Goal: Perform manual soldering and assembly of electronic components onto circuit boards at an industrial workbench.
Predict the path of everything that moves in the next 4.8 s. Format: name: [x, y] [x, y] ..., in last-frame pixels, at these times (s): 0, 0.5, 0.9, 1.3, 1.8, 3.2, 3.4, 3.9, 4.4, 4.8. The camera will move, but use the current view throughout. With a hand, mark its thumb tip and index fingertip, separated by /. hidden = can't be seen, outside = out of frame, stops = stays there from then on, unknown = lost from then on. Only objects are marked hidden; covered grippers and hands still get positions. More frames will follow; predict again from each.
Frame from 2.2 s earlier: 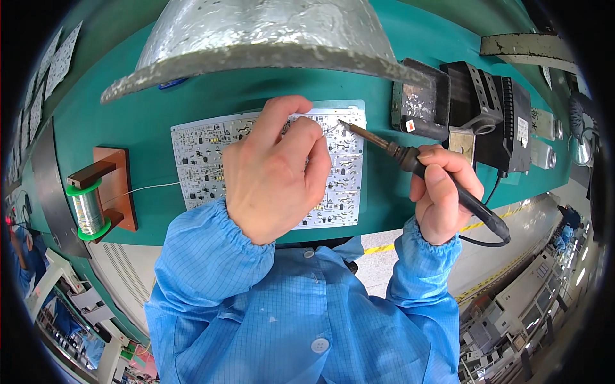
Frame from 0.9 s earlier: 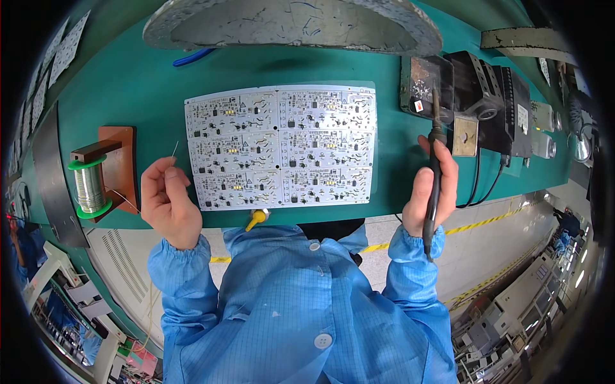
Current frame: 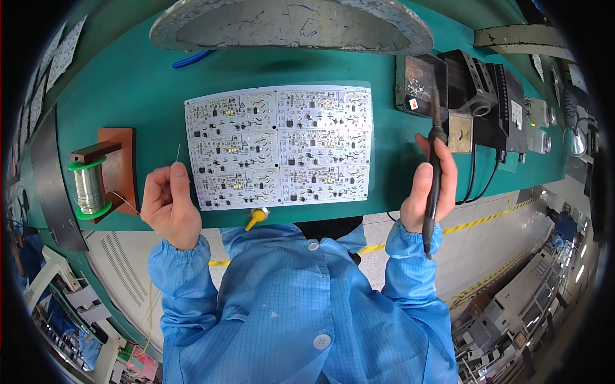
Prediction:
black-handled soldering iron: [437, 136] [439, 139] [442, 141] [432, 134] [432, 133] [430, 133] [431, 133] [448, 146] [389, 225] [412, 203]
thin silver solder wire: [178, 157] [179, 160] [177, 163] [176, 163] [176, 158] [183, 175] [184, 178] [181, 199] [333, 267] [306, 255]
left hand: [176, 169]/[180, 174] [174, 176]/[177, 168] [179, 172]/[183, 181] [177, 182]/[183, 176] [175, 178]/[182, 165] [172, 175]/[182, 190] [172, 178]/[182, 189] [179, 213]/[183, 201] [304, 265]/[326, 249] [284, 262]/[294, 251]
right hand: [422, 163]/[434, 141] [421, 169]/[440, 143] [423, 170]/[442, 144] [422, 161]/[434, 138] [421, 160]/[431, 138] [416, 161]/[429, 137] [419, 160]/[432, 136] [432, 173]/[448, 148] [351, 266]/[400, 242] [362, 230]/[413, 210]

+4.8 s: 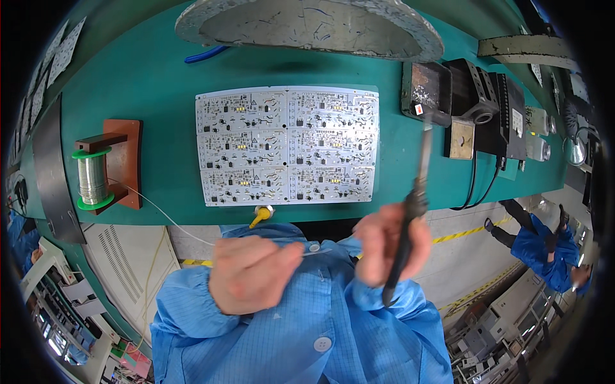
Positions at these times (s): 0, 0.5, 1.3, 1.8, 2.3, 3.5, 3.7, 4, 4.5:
black-handled soldering iron: [415, 204] [443, 134] [447, 140] [437, 128] [417, 123] [446, 180] [438, 181] [431, 187] [439, 190]
thin silver solder wire: [309, 253] [159, 148] [175, 149] [169, 135] [185, 125] [182, 138] [186, 139] [187, 135] [178, 150]
white circuit board panel: [287, 145] [287, 145] [287, 145] [287, 145] [289, 143] [310, 209] [305, 215] [310, 223] [328, 228]
left hand: [287, 260]/[298, 249] [158, 173]/[161, 154] [174, 158]/[173, 173] [166, 150]/[168, 136] [198, 146]/[199, 137] [196, 208]/[156, 213] [196, 201]/[150, 175] [217, 204]/[184, 171] [265, 224]/[227, 196]
right hand: [365, 231]/[416, 211] [440, 161]/[445, 138] [439, 168]/[448, 144] [407, 153]/[436, 132] [379, 151]/[419, 124] [394, 225]/[426, 192] [392, 222]/[408, 199] [384, 214]/[400, 206] [406, 216]/[411, 204]

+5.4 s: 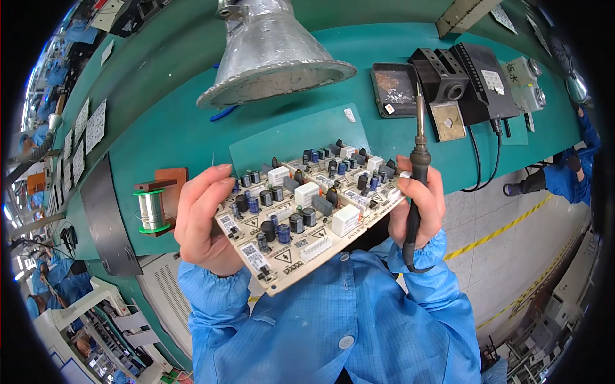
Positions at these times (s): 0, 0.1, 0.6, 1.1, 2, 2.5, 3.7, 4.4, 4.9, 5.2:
black-handled soldering iron: [420, 158] [422, 157] [427, 154] [436, 156] [436, 152] [427, 152] [407, 156] [422, 152] [394, 155] [394, 158]
thin silver solder wire: [212, 161] [214, 159] [212, 161] [211, 181] [212, 176] [211, 164] [217, 152] [216, 161] [215, 158] [214, 156]
white circuit board panel: [315, 204] [314, 202] [326, 201] [365, 209] [341, 201] [314, 206] [300, 193] [280, 204] [274, 212] [280, 211]
left hand: [255, 197]/[226, 178] [259, 196]/[230, 180] [279, 200]/[250, 189] [328, 216]/[307, 204] [297, 203]/[270, 188] [269, 202]/[243, 182] [271, 195]/[212, 173] [240, 204]/[201, 208] [233, 192]/[213, 176] [218, 184]/[218, 172]
right hand: [391, 191]/[400, 178] [395, 190]/[404, 176] [403, 191]/[413, 174] [410, 191]/[422, 173] [413, 184]/[423, 167] [403, 184]/[412, 171] [367, 193]/[391, 178] [372, 216]/[412, 171] [361, 195]/[382, 178] [352, 202]/[382, 180]

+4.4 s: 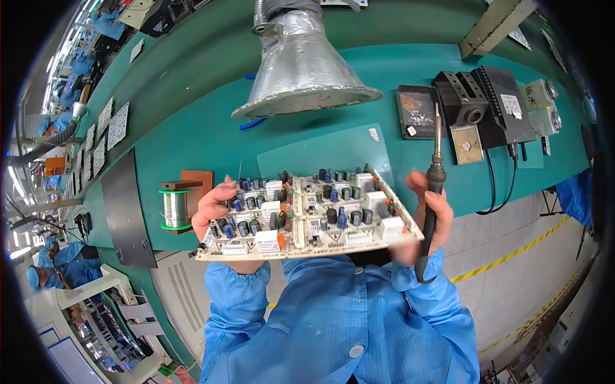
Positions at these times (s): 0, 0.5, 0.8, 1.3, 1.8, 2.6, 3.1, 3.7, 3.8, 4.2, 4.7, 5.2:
black-handled soldering iron: [436, 175] [410, 177] [410, 179] [407, 183] [403, 177] [429, 175] [417, 172] [420, 181] [418, 180] [414, 177] [410, 174] [429, 173]
thin silver solder wire: [240, 169] [239, 165] [238, 164] [245, 164] [241, 175] [244, 185] stops
white circuit board panel: [300, 216] [294, 223] [298, 222] [292, 225] [301, 233] [208, 68] [196, 66] stops
white circuit board panel: [346, 2] [346, 2] [346, 2] [346, 2] [346, 2] [346, 2] [346, 2] [346, 2] [346, 2] outside [157, 189] [342, 197]
left hand: [262, 213]/[224, 213] [256, 201]/[237, 183] [241, 191]/[242, 180] [228, 205]/[230, 182] [248, 221]/[218, 222] [184, 64]/[162, 77] [227, 61]/[196, 62] [270, 27]/[270, 25] [263, 22]/[263, 20] [194, 24]/[197, 24] [121, 233]/[124, 224] [268, 183]/[268, 187]
right hand: [385, 233]/[426, 192] [376, 212]/[397, 198] [367, 219]/[397, 200] [371, 221]/[391, 206] [373, 219]/[392, 197] [408, 199]/[420, 183] [395, 196]/[407, 181] [395, 204]/[409, 192] [393, 202]/[408, 191] [387, 197]/[402, 183] [387, 209]/[404, 187] [405, 198]/[423, 177]

